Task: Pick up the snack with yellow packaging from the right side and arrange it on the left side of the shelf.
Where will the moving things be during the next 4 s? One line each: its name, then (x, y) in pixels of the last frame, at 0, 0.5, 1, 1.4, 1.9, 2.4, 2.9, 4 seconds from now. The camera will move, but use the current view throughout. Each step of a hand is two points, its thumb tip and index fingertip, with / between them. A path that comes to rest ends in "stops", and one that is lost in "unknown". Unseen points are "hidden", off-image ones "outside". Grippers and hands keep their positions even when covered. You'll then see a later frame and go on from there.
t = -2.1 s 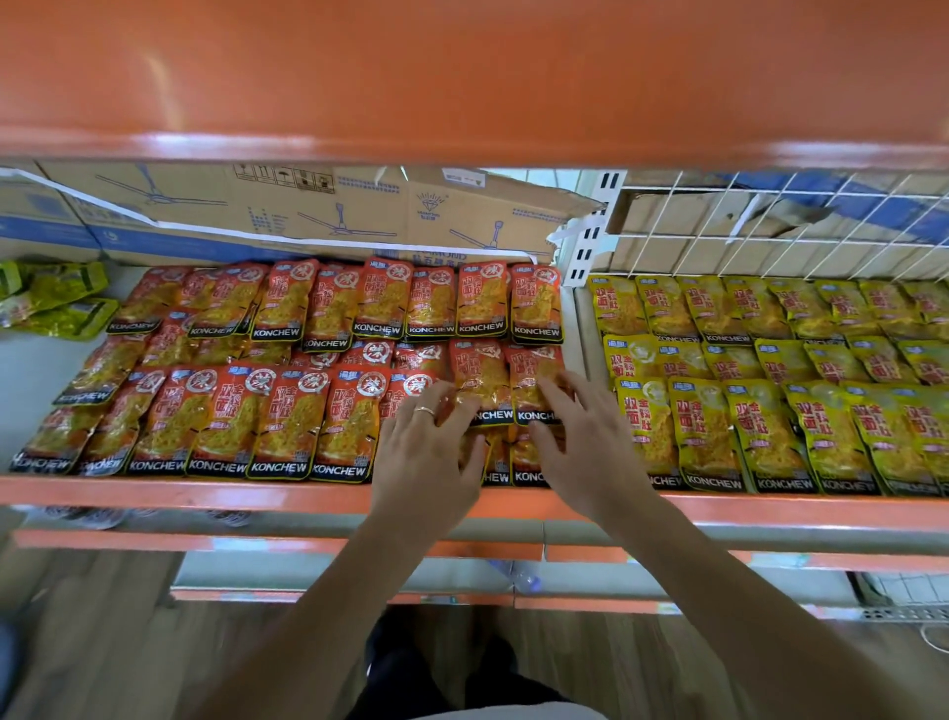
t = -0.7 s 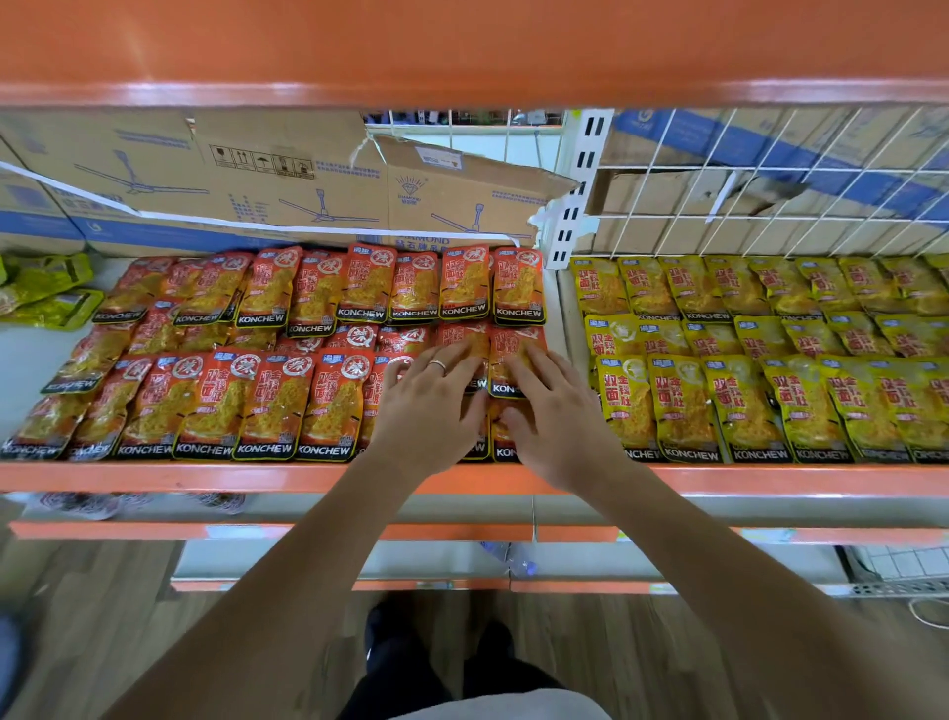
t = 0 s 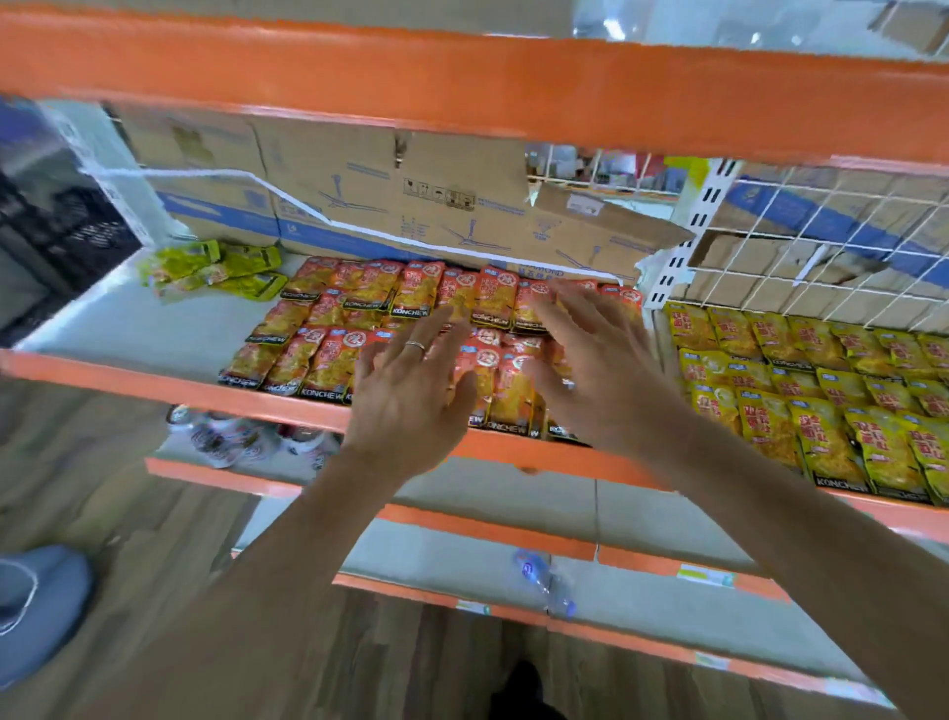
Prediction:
left hand: (470, 372)/(465, 331) (63, 465)/(54, 364) outside outside (11, 305)/outside (96, 342)/(44, 287) (106, 343)/(81, 296) (258, 348)/(259, 329)
right hand: (525, 355)/(530, 293) (201, 428)/(177, 325) outside (23, 328)/(0, 226) (42, 271)/(23, 190) (123, 307)/(104, 258) (113, 314)/(103, 271) (288, 309)/(287, 284)

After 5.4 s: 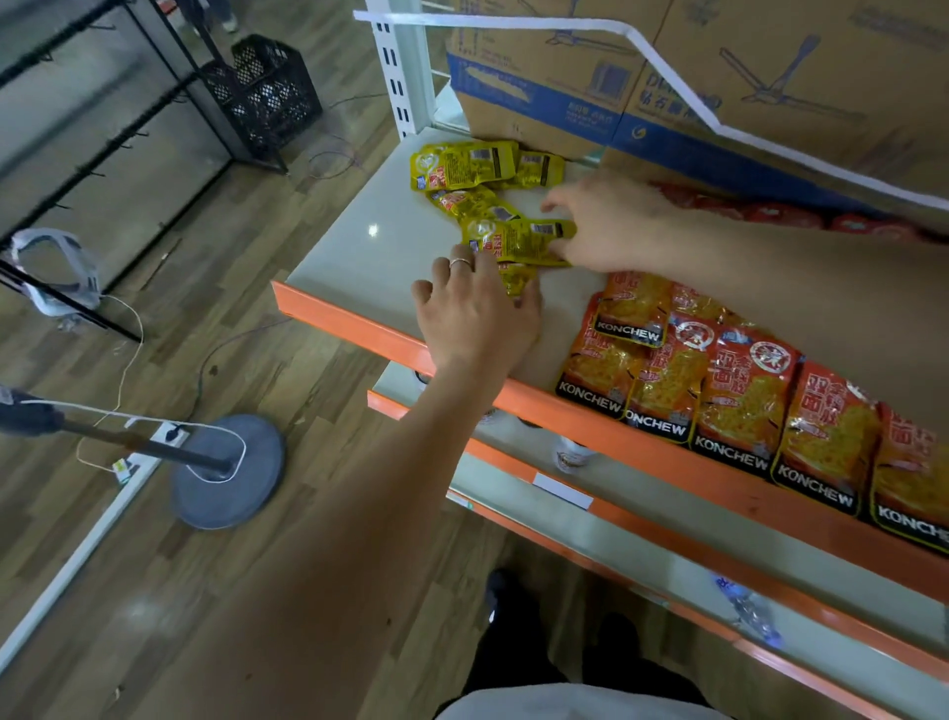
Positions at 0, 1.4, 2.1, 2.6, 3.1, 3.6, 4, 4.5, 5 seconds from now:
yellow snack packet: (509, 273) (609, 265) (897, 331) outside hidden hidden hidden hidden hidden
yellow snack packet: (519, 240) (891, 221) hidden hidden hidden hidden hidden hidden hidden
left hand: (529, 281)/(487, 281) (639, 253)/(624, 255) outside/(927, 419) outside unknown
right hand: (545, 249)/(542, 204) (776, 255)/(748, 209) outside unknown

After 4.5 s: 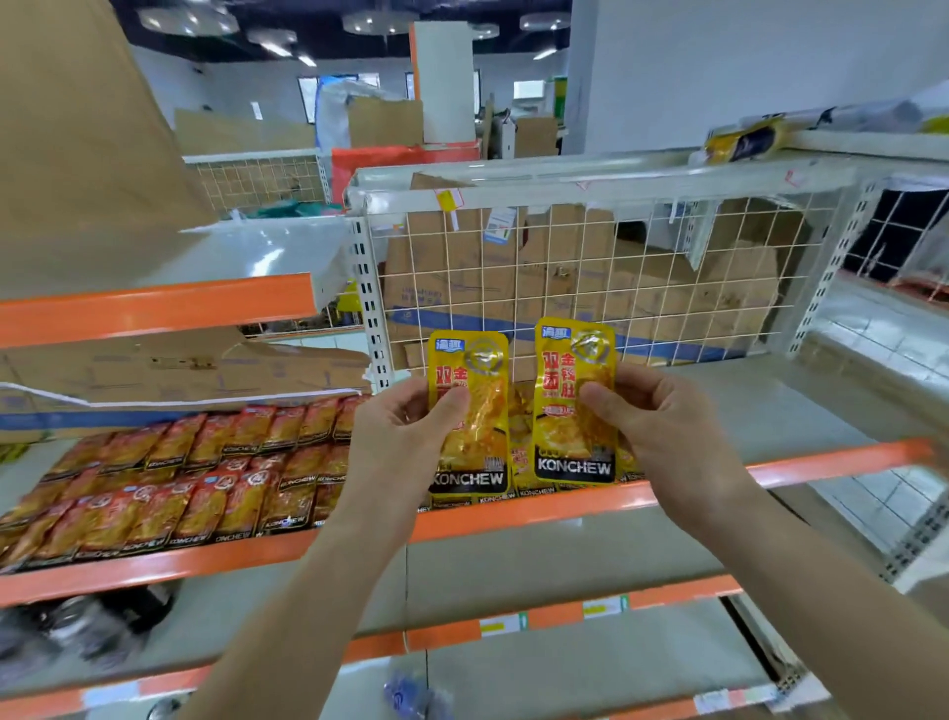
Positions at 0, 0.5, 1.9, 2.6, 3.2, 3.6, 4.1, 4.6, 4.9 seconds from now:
yellow snack packet: (469, 414) (476, 389) (623, 364) (706, 398) (700, 409) (704, 422) (707, 433) (705, 437) (705, 441)
yellow snack packet: (575, 401) (570, 385) (702, 365) (772, 390) (753, 411) (754, 412) (740, 408) (715, 385) (684, 377)
left hand: (466, 387)/(472, 395) (475, 368)/(478, 379) (625, 349)/(615, 357) (695, 389)/(700, 398) (694, 400)/(701, 403) (698, 411)/(690, 398) (706, 429)/(688, 411) (710, 437)/(692, 425) (712, 443)/(693, 429)
right hand: (581, 388)/(571, 382) (576, 372)/(569, 361) (707, 357)/(699, 346) (773, 381)/(769, 377) (758, 404)/(749, 401) (760, 405)/(751, 402) (740, 402)/(735, 400) (715, 378)/(711, 370) (690, 364)/(684, 359)

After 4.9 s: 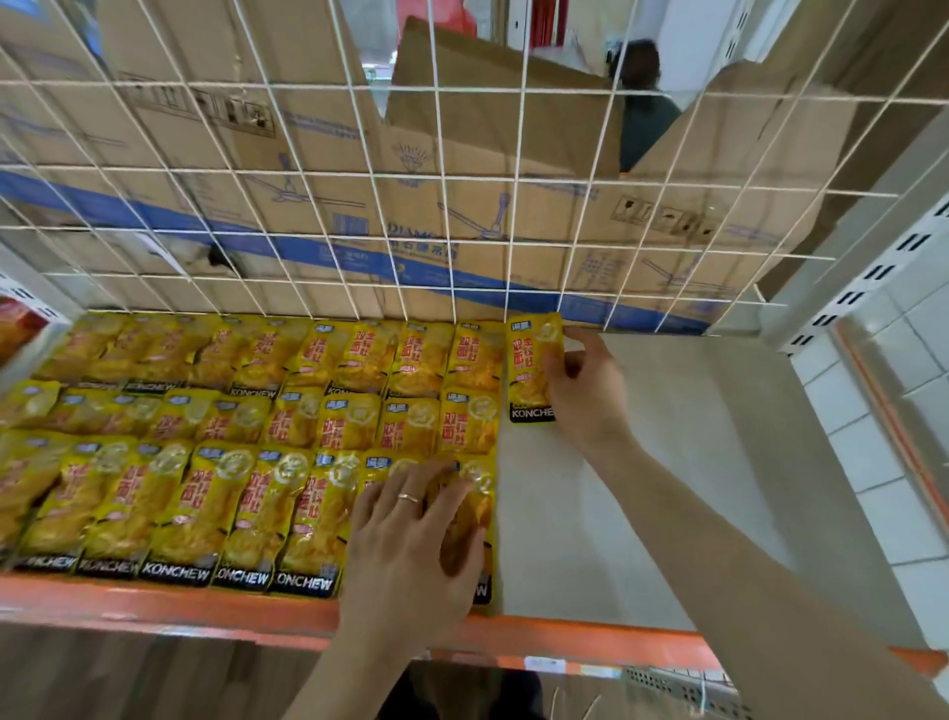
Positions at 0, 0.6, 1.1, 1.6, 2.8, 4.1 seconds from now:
right hand: (553, 347)/(557, 329) (512, 389)/(508, 355) (500, 381)/(505, 350) (474, 402)/(484, 358) unknown

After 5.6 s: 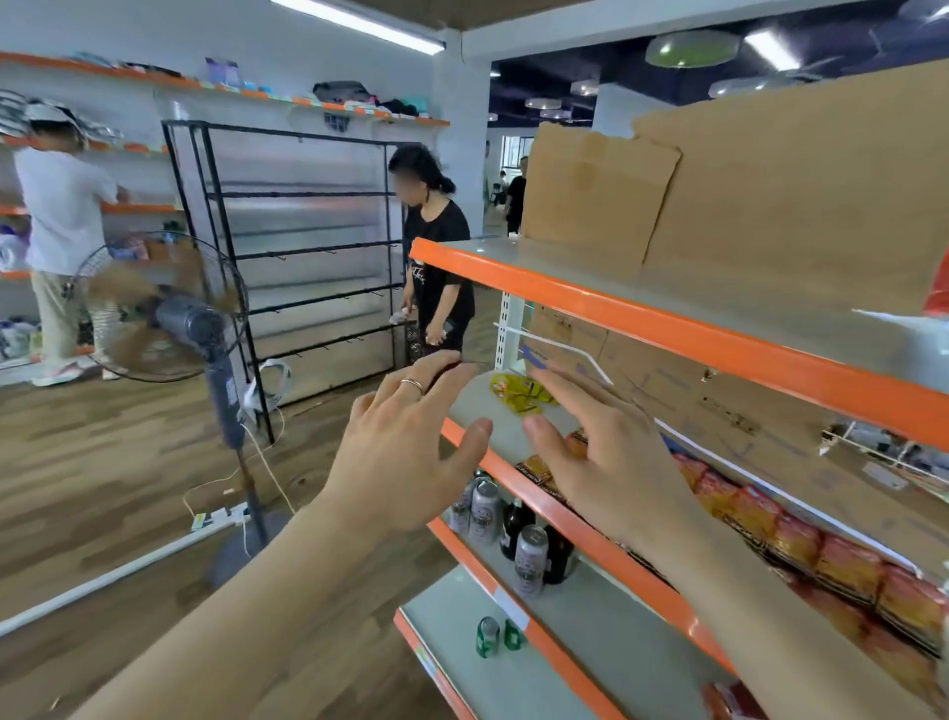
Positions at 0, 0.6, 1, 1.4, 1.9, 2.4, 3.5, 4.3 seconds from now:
yellow snack packet: hidden hidden hidden hidden (540, 388) (544, 391) (555, 385) (585, 397)
left hand: (487, 422)/(481, 365) (486, 318)/(480, 289) (489, 350)/(485, 334) (497, 389)/(497, 370) (500, 426)/(498, 401) (507, 433)/(508, 420) (499, 402)/(490, 401) (522, 399)/(519, 388)
right hand: (536, 415)/(528, 364) (504, 315)/(505, 291) (512, 352)/(515, 337) (512, 375)/(519, 369) (516, 425)/(521, 416) (534, 407)/(543, 401) (560, 395)/(556, 394) (576, 407)/(573, 412)

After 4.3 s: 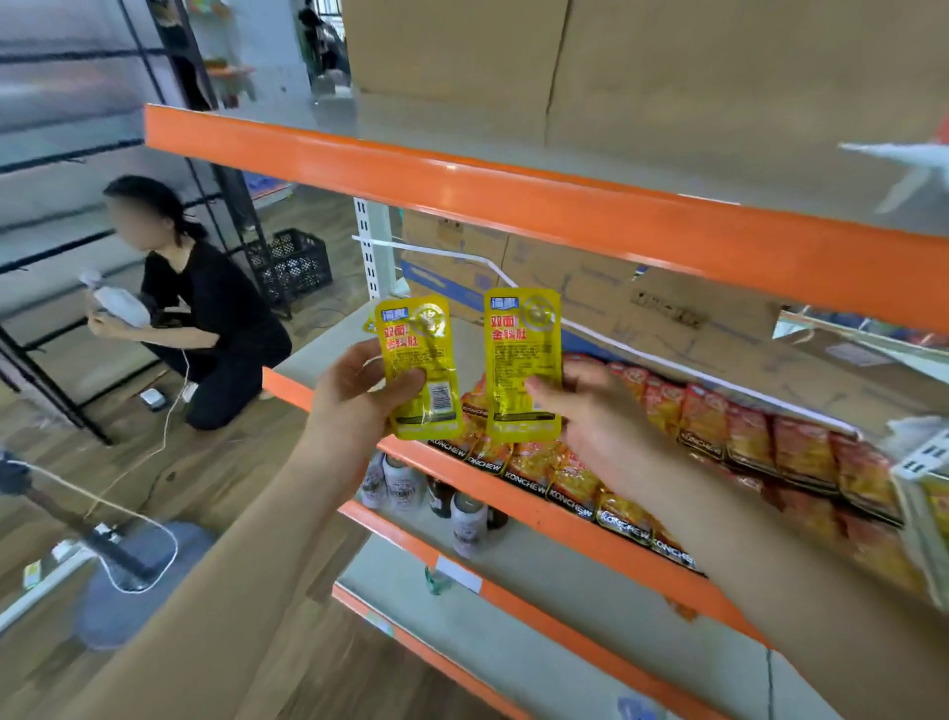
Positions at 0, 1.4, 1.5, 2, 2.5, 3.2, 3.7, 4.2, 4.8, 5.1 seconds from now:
yellow snack packet: (420, 367) outside outside outside hidden outside outside outside outside outside
yellow snack packet: (523, 364) outside outside hidden hidden hidden outside outside outside outside
left hand: (419, 376)/(410, 357) (793, 673)/outside outside outside outside outside outside outside outside outside
right hand: (513, 383)/(504, 383) outside outside unknown

